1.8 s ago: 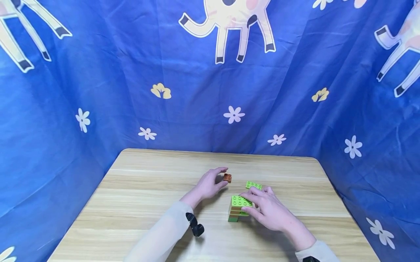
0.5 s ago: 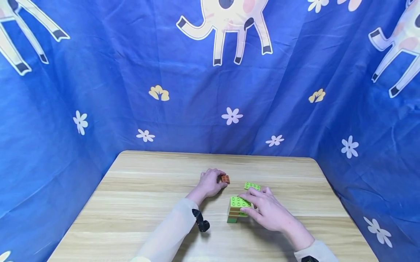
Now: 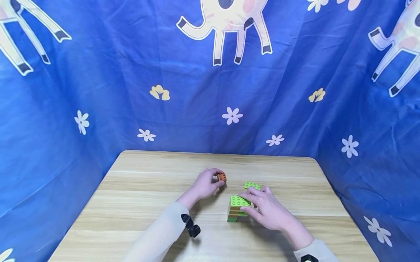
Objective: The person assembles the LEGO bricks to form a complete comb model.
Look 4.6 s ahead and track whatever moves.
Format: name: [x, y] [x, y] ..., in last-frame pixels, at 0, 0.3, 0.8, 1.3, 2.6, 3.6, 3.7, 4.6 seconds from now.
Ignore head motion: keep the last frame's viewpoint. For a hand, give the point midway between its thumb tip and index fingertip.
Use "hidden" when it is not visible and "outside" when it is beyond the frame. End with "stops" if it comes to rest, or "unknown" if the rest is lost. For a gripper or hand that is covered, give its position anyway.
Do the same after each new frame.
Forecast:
small brown square LEGO brick: [222, 178] [227, 178] [232, 187] [235, 195] stops
left hand: [213, 178] [218, 179] [225, 189] [228, 196] [228, 199] [230, 200] stops

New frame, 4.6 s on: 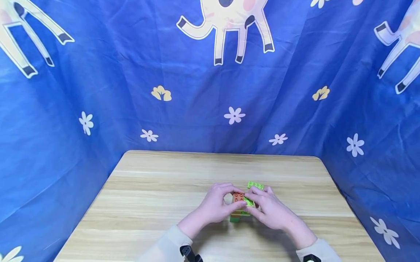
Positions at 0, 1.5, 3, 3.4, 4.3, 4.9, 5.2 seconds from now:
flat lime green LEGO plate: [255, 186] [255, 186] [256, 186] [257, 185] [255, 179] [248, 187] [246, 192]
right hand: [230, 205] [246, 185] [246, 187] [248, 185] [244, 179] [238, 189] [234, 194]

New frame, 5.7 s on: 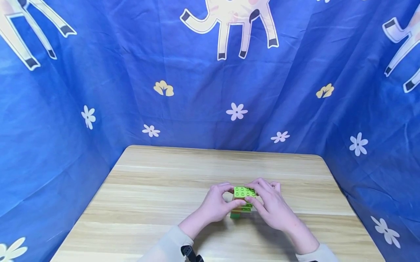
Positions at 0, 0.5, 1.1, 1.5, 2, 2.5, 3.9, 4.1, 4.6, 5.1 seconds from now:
flat lime green LEGO plate: [245, 192] [245, 193] [245, 193] [245, 193] [245, 193] [245, 193] [245, 192] [244, 191] [244, 186] [243, 181]
left hand: [233, 200] [232, 199] [232, 194] [232, 194] [233, 195] [232, 195] [230, 195] [230, 193] [230, 188] [229, 182]

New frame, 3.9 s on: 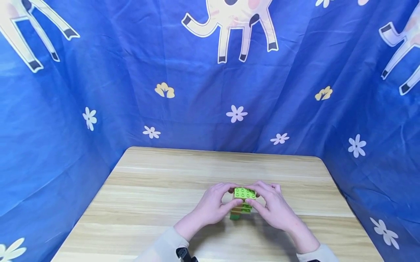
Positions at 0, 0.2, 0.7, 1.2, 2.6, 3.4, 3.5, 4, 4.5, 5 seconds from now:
small brown square LEGO brick: hidden hidden hidden [238, 189] [238, 180] [236, 176] stops
flat lime green LEGO plate: [245, 194] [245, 192] [244, 187] [243, 182] [243, 175] [240, 171] [239, 171] stops
green and brown LEGO comb stack: [240, 209] [240, 208] [240, 204] [240, 201] [240, 197] [239, 193] [238, 193] stops
left hand: [231, 196] [231, 194] [230, 189] [229, 184] [226, 184] [224, 180] stops
right hand: [233, 195] [235, 194] [236, 192] [239, 194] [237, 187] [236, 184] [236, 184] [234, 184] stops

